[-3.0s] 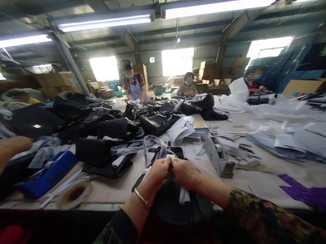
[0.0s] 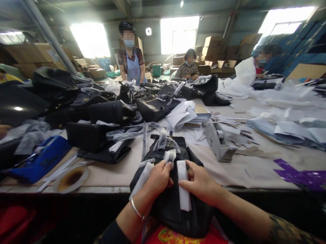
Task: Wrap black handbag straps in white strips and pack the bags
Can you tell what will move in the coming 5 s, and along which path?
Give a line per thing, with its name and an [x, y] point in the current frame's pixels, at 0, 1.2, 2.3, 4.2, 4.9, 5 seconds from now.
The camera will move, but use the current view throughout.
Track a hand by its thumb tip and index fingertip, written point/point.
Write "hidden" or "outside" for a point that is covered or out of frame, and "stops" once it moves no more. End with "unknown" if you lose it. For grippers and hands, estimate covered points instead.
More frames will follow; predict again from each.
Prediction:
black handbag with wrapped straps: [169, 190] [171, 196] [171, 194] [171, 175] [171, 191] [171, 190]
white paper strip: hidden hidden hidden [259, 165] [197, 179] [198, 185]
brown cardboard strip: hidden hidden hidden [245, 131] [207, 206] [213, 204]
left hand: [172, 163]/[173, 170] [186, 186]/[187, 190] [186, 188]/[188, 189] [182, 179]/[179, 179] [178, 180]/[178, 183] [177, 180]/[177, 184]
right hand: [180, 184]/[178, 166] [184, 188]/[182, 184] [176, 180]/[183, 184] [237, 140]/[236, 140] [191, 173]/[187, 171] [189, 174]/[189, 182]

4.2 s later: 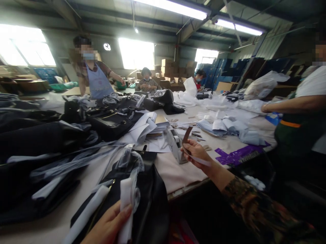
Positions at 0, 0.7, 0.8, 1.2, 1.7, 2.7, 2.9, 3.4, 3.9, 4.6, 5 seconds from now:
black handbag with wrapped straps: [125, 203] [125, 224] [124, 224] [129, 219] [128, 220] [124, 226] [121, 229] [119, 229] [120, 231] [116, 237] [122, 231]
white paper strip: [200, 161] [150, 196] [152, 202] [146, 199] [136, 199] hidden hidden [121, 206] [123, 211] [121, 213] [125, 206]
brown cardboard strip: [187, 135] [159, 223] [166, 218] [167, 212] [157, 207] [148, 226] [146, 231] [141, 240] [137, 241] [142, 219] [144, 209]
left hand: [134, 203]/[138, 203] [130, 207]/[136, 209] [129, 207]/[135, 210] [129, 206]/[133, 212] [128, 208]/[133, 212] [134, 213]/[138, 209] [133, 214]/[136, 215] [136, 221]/[137, 218] [139, 217]/[138, 221] [135, 218]/[137, 216] [138, 221]/[139, 215]
right hand: [182, 144]/[184, 144] [142, 192]/[143, 190] [141, 194]/[146, 202] [142, 203]/[138, 204] [138, 200]/[140, 204] [139, 207]/[135, 216] [130, 230]/[122, 225] [121, 220]/[126, 213] [124, 214]/[126, 208] [124, 226]/[128, 216] [134, 211]/[143, 214]

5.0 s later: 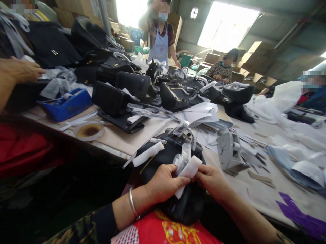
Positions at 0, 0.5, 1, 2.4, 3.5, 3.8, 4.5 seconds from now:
white paper strip: [179, 163] [175, 162] [181, 166] [182, 168] [181, 170] [181, 167] [181, 173]
left hand: [190, 181]/[186, 178] [187, 175]/[185, 175] [189, 177]/[181, 183] [189, 177]/[188, 180] [186, 175]/[184, 180] [187, 174]/[185, 179] [189, 176]/[184, 179]
right hand: [187, 173]/[190, 180] [195, 185]/[190, 172] [187, 174]/[188, 176] [181, 177]/[180, 169] [182, 179]/[187, 178] [183, 168]/[179, 162] [183, 172]/[187, 175]

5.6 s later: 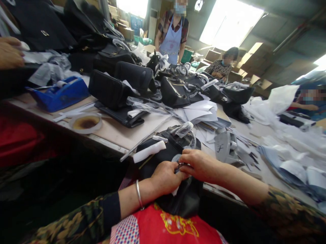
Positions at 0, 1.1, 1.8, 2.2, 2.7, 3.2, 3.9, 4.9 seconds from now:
black handbag with wrapped straps: [172, 174] [172, 172] [170, 172] [171, 172] [175, 170] [176, 163] [178, 173] [170, 171]
white paper strip: [180, 168] [178, 167] [180, 166] [181, 164] [182, 165] [183, 163] [186, 165] [183, 168]
left hand: [189, 173]/[183, 177] [189, 173]/[178, 179] [184, 173]/[178, 174] [184, 169]/[179, 175] [186, 167]/[180, 171] [188, 167]/[180, 167] [187, 168]/[182, 173] [181, 172]/[179, 175]
right hand: [182, 168]/[184, 169] [184, 169]/[186, 173] [184, 172]/[179, 165] [184, 173]/[180, 165] [261, 155]/[257, 156] unknown

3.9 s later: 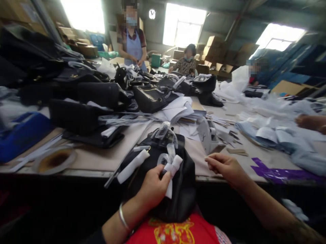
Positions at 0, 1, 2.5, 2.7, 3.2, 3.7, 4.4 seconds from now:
black handbag with wrapped straps: [164, 180] [157, 181] [161, 180] [163, 178] [164, 178] [168, 176] [166, 178]
white paper strip: [171, 169] [169, 173] [166, 165] [164, 163] [165, 165] [163, 162] [164, 162]
left hand: [171, 172]/[169, 178] [168, 178]/[167, 181] [167, 168]/[168, 170] [164, 164]/[166, 167] [169, 172]/[167, 171] [172, 166]/[172, 163] [167, 152]/[168, 161]
right hand: [205, 160]/[206, 165] [168, 170]/[177, 181] [167, 168]/[174, 174] [166, 167]/[173, 173] [171, 169]/[169, 171] [178, 162]/[173, 162] [174, 159]/[171, 163]

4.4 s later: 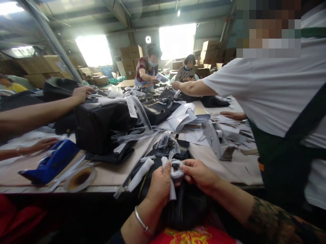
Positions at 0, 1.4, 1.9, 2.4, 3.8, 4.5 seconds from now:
black handbag with wrapped straps: [172, 186] [182, 168] [177, 171] [178, 165] [187, 168] [187, 168]
white paper strip: [170, 171] [186, 156] stops
left hand: [172, 160]/[175, 169] [163, 128]/[163, 135] [169, 157]/[171, 160] [145, 147]/[150, 139] [154, 140]/[157, 138] [155, 144]/[162, 149]
right hand: [178, 167]/[178, 171] [180, 179]/[172, 177] [166, 138]/[164, 142] [161, 168]/[149, 165] [142, 196]/[143, 189] [163, 177]/[162, 187]

